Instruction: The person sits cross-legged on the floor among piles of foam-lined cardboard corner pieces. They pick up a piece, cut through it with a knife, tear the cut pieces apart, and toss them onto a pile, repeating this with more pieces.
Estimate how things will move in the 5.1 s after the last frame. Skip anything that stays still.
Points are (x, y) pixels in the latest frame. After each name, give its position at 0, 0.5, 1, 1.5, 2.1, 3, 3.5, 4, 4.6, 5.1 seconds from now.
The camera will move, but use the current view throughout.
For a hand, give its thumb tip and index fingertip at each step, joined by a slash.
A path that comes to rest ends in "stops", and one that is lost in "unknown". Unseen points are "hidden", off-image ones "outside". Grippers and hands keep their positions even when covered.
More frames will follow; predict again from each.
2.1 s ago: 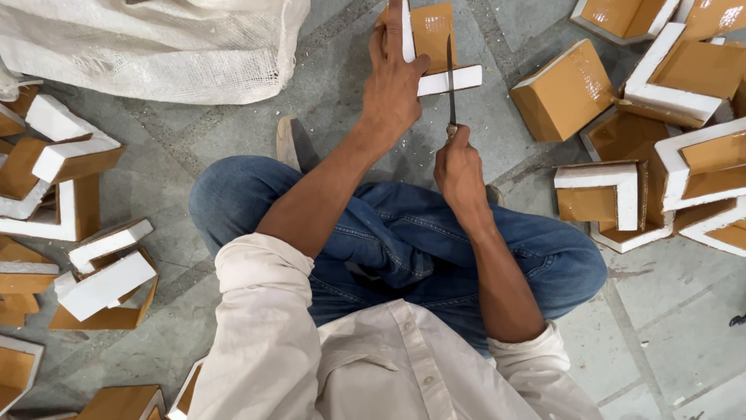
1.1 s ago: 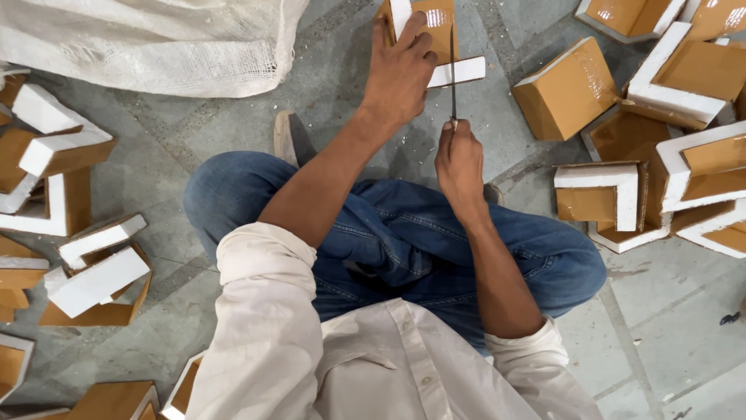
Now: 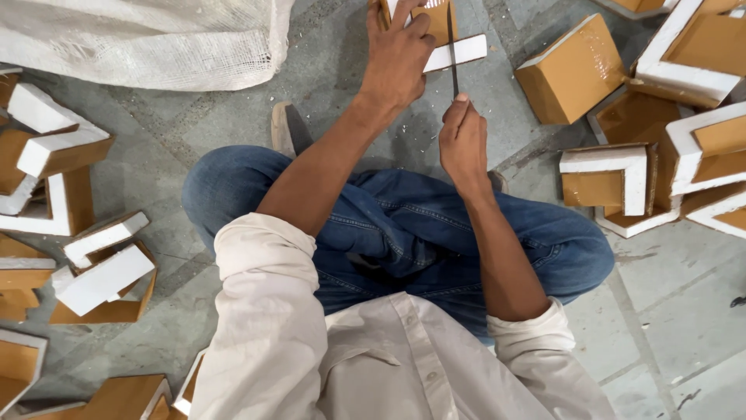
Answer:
knife: (455, 76) (443, 62) (442, 66) (444, 92) (432, 78) (418, 89) (417, 77) (495, 128) (472, 86) (463, 72)
foam-lined cardboard corner piece: (431, 28) (429, 31) (423, 26) (428, 34) (428, 41) (419, 38) (422, 28) (420, 25) (460, 65) (450, 61)
left hand: (414, 65)/(423, 53) (412, 72)/(418, 51) (410, 70)/(411, 46) (404, 63)/(411, 56) (405, 69)/(411, 58) (398, 72)/(406, 58) (405, 66)/(409, 55) (404, 65)/(411, 44) (443, 58)/(439, 2) (434, 64)/(428, 12)
right hand: (460, 94)/(446, 121) (450, 78)/(437, 99) (443, 91)/(444, 93) (439, 123)/(447, 128) (425, 110)/(438, 104) (411, 115)/(422, 113) (415, 108)/(421, 99) (489, 158)/(495, 160) (463, 111)/(465, 116) (455, 99)/(461, 103)

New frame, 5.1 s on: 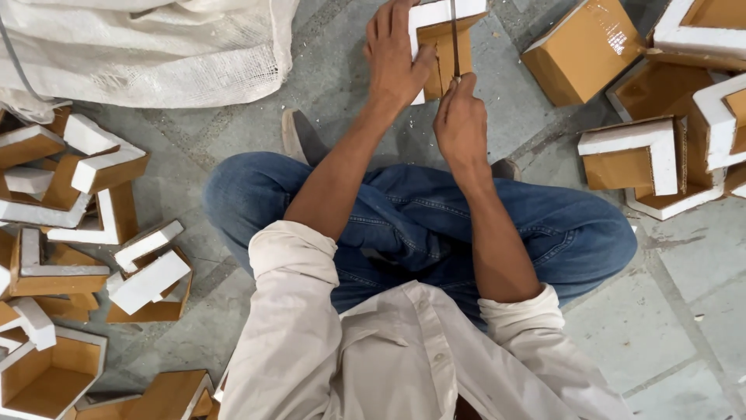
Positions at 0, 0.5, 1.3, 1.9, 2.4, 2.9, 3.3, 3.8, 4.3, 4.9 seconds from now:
knife: (456, 56) (456, 57) (449, 49) (445, 58) (441, 65) (437, 83) (435, 96) (433, 85) (458, 102) (396, 146)
foam-lined cardboard corner piece: (443, 47) (441, 49) (436, 54) (424, 57) (433, 66) (428, 65) (431, 73) (432, 71) (427, 46) (389, 106)
left hand: (429, 51)/(414, 1) (426, 39)/(414, 2) (429, 35)/(420, 23) (426, 42)/(420, 36) (423, 36)/(417, 41) (426, 37)/(417, 44) (417, 39)/(412, 28) (425, 36)/(418, 36) outside (354, 68)/(365, 23)
right hand: (450, 84)/(458, 87) (449, 85)/(455, 88) (442, 81)/(450, 75) (425, 48)/(436, 36) (436, 98)/(448, 86) (426, 71)/(438, 59) (434, 128)/(445, 117) (435, 120)/(444, 109) (463, 144)/(473, 142) (456, 128)/(493, 71)

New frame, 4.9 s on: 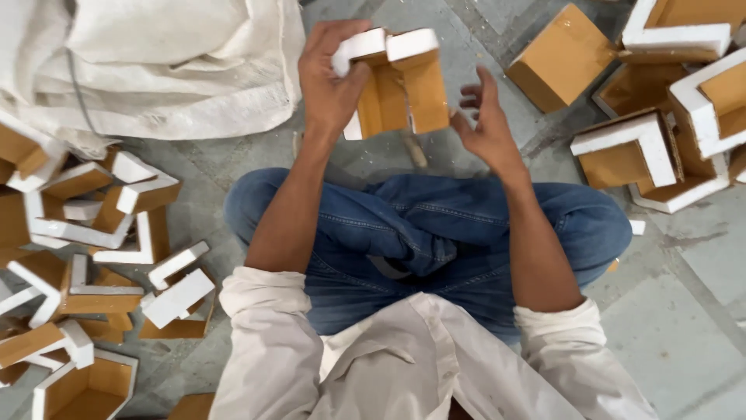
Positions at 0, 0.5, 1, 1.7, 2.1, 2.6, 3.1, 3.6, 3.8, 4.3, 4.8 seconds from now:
knife: (411, 142) (411, 142) (411, 142) (411, 142) (411, 142) (411, 142) (411, 142) (411, 142) (411, 142) (405, 114) (423, 103)
foam-lined cardboard corner piece: (382, 87) (401, 109) (412, 107) (371, 100) (404, 110) (433, 111) outside outside outside hidden hidden
L-shaped cardboard and foam strip: (422, 79) (457, 125) (540, 95) (486, 100) (381, 44) (91, 166) stops
foam-lined cardboard corner piece: (192, 408) (192, 408) (192, 408) (192, 408) (192, 408) (192, 408) (192, 408) (192, 408) (192, 408) (192, 408) (204, 395)
left hand: (352, 59)/(358, 18) (397, 82)/(421, 50) (392, 84)/(408, 40) (420, 106)/(424, 98) (427, 82)/(425, 55) (448, 87)/(449, 48) (436, 108)/(435, 58) (426, 114)/(425, 68) (411, 100)/(408, 55) (216, 263)/(210, 257) (202, 392)/outside
right hand: (448, 119)/(475, 67) (446, 114)/(456, 75) (514, 103)/(507, 81) (475, 111)/(479, 96) (365, 67)/(362, 27) (452, 122)/(480, 75) outside outside outside (417, 149)/(436, 131) (440, 119)/(452, 115)

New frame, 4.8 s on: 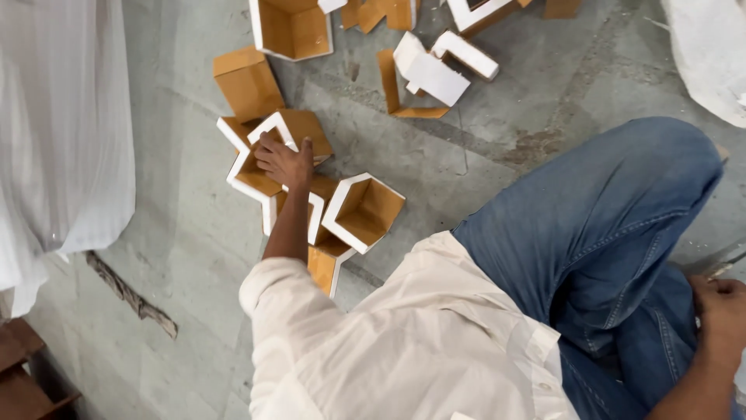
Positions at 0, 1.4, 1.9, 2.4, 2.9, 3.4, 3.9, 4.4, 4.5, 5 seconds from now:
knife: (725, 264) outside outside outside outside outside outside outside outside outside
foam-lined cardboard corner piece: (291, 138) outside outside outside outside outside outside outside outside outside
left hand: (304, 141)/(264, 133) outside outside outside outside outside outside outside outside outside
right hand: (692, 279)/(699, 288) outside outside/(743, 299) outside outside outside outside outside outside outside

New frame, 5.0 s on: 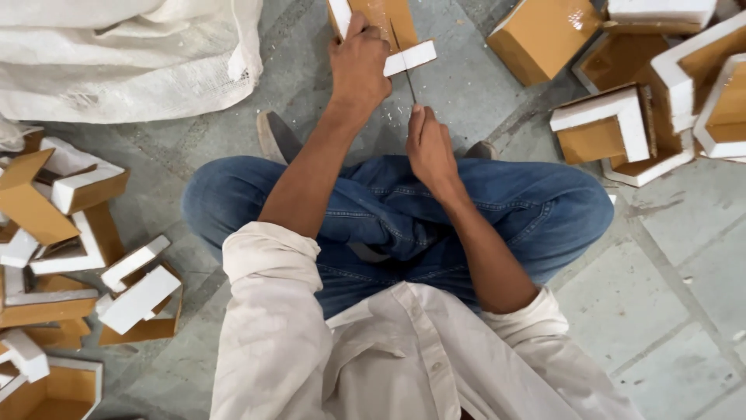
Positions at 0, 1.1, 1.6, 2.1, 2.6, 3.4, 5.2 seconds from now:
knife: (411, 86) (405, 88) (393, 76) (395, 94) (390, 81) stops
foam-lined cardboard corner piece: (382, 33) (385, 48) (381, 51) (379, 43) (379, 48) (379, 46) outside
left hand: (375, 73)/(381, 60) (371, 76)/(379, 63) (383, 82)/(382, 66) (368, 78)/(376, 64) (381, 83)/(378, 68) (363, 71)/(366, 40) outside
right hand: (415, 104)/(414, 120) (407, 103)/(407, 118) (395, 85)/(393, 99) (397, 106)/(396, 121) (387, 89)/(385, 100) (387, 96)/(386, 110) (396, 107)/(398, 130)

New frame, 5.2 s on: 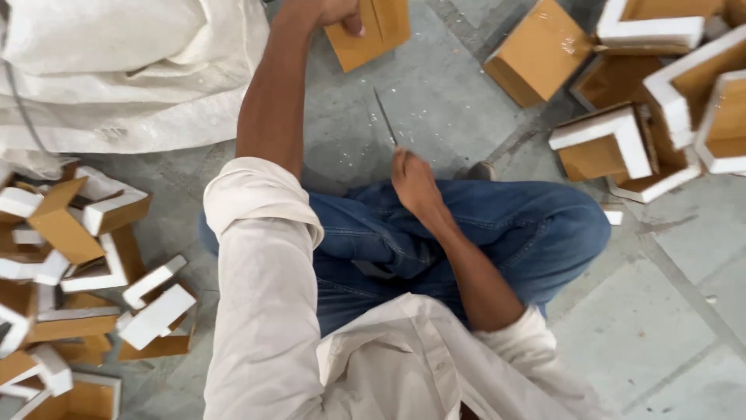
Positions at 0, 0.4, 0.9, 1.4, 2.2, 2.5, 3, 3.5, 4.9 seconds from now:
knife: (389, 128) (476, 114) (411, 126) (394, 112) (390, 111) (389, 110) (388, 112) (386, 110) (390, 121)
foam-lined cardboard corner piece: (368, 29) (390, 74) (374, 110) (387, 101) (387, 104) (388, 106) (387, 108) (387, 107) (385, 117)
left hand: (361, 33)/(349, 11) (395, 123)/(398, 88) (377, 161)/(374, 161) (369, 105)/(359, 71) (369, 104)/(358, 74) (369, 105)/(358, 76) (364, 106)/(356, 79) (362, 103)/(357, 80) (365, 102)/(359, 98)
right hand: (397, 149)/(400, 169) (478, 136)/(460, 159) (419, 144)/(415, 159) (399, 131)/(398, 149) (391, 128)/(393, 138) (389, 126)/(391, 136) (388, 128)/(391, 140) (384, 127)/(388, 138) (392, 138)/(397, 137)

